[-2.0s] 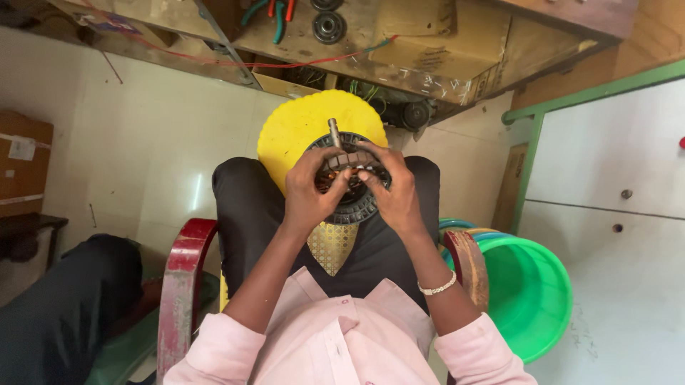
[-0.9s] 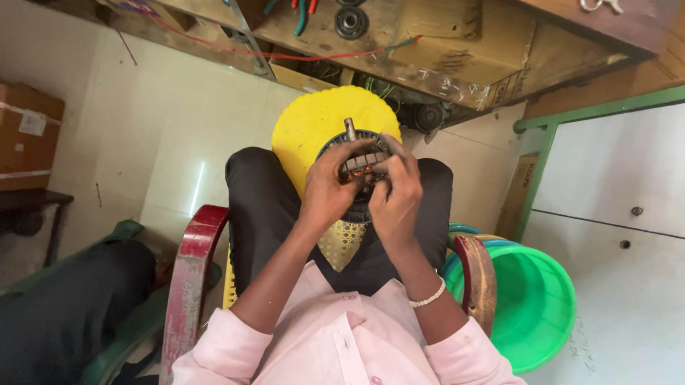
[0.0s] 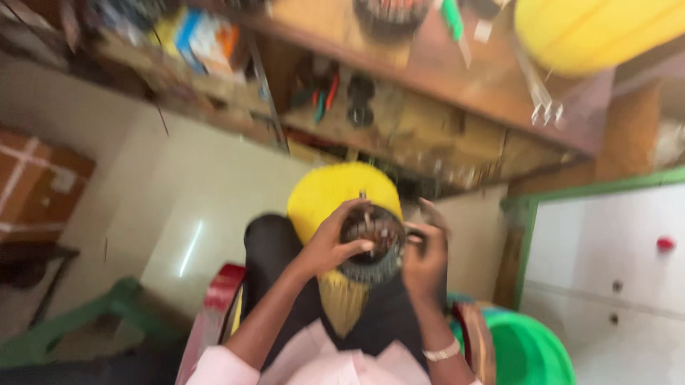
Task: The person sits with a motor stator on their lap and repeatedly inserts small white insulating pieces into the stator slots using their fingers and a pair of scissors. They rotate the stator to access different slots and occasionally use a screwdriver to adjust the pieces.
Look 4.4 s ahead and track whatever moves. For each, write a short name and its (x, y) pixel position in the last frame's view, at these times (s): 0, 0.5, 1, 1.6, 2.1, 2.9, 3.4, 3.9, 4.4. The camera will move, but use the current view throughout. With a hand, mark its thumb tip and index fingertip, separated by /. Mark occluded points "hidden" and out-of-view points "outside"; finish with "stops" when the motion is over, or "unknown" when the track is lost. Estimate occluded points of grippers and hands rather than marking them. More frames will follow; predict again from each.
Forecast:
copper-wound stator with shaft: (369, 230) (367, 245) stops
long steel scissors: (537, 91) (537, 91) (542, 111) (510, 180) (436, 231) (532, 161) (539, 128) stops
small white insulating piece: hidden hidden hidden (324, 105) (416, 187) (356, 206) (348, 298) (365, 285) (370, 285)
left hand: (366, 232)/(363, 199) (322, 38)/(300, 5) (301, 75)/(300, 61) (320, 106)/(321, 98) (415, 181)/(414, 180) (351, 211)/(351, 199) (341, 295)/(342, 294) (362, 286)/(359, 284) (363, 283)/(364, 281)
right hand: (418, 234)/(415, 223) (545, 123)/(563, 120) (533, 145)/(552, 134) (469, 218)/(467, 201) (418, 282)/(401, 253) (518, 198)/(531, 177) (528, 102)/(540, 93) (372, 286)/(373, 279) (375, 286)/(376, 278)

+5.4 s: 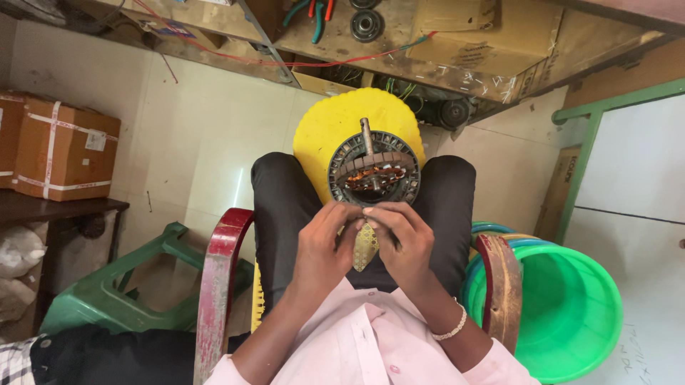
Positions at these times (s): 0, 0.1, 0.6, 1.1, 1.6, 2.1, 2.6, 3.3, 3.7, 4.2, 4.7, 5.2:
copper-wound stator with shaft: (374, 171) (374, 171) (374, 171) (374, 171) (374, 171) (374, 171) (384, 160) (388, 163) (383, 165) (388, 167) (399, 160) (402, 159)
small white insulating piece: hidden hidden (362, 227) (360, 230) (366, 237) (365, 233) (386, 161) (377, 164) stops
left hand: (360, 220)/(361, 211) (358, 221)/(358, 213) (358, 229)/(359, 228) (355, 231)/(354, 227) (358, 247)/(361, 231) (357, 235)/(359, 219) (377, 175)/(377, 142) (381, 174)/(379, 152) (373, 171)/(374, 154) (377, 174)/(371, 154) (379, 172)/(368, 151) (378, 173)/(366, 151)
right hand: (372, 217)/(373, 211) (371, 219)/(373, 213) (368, 226)/(372, 223) (362, 231)/(367, 223) (373, 232)/(371, 234) (373, 223)/(375, 222) (396, 165)/(396, 159) (389, 169)/(386, 159) (387, 166)/(388, 157) (391, 173)/(386, 163) (389, 171)/(380, 163) (391, 171)/(379, 163)

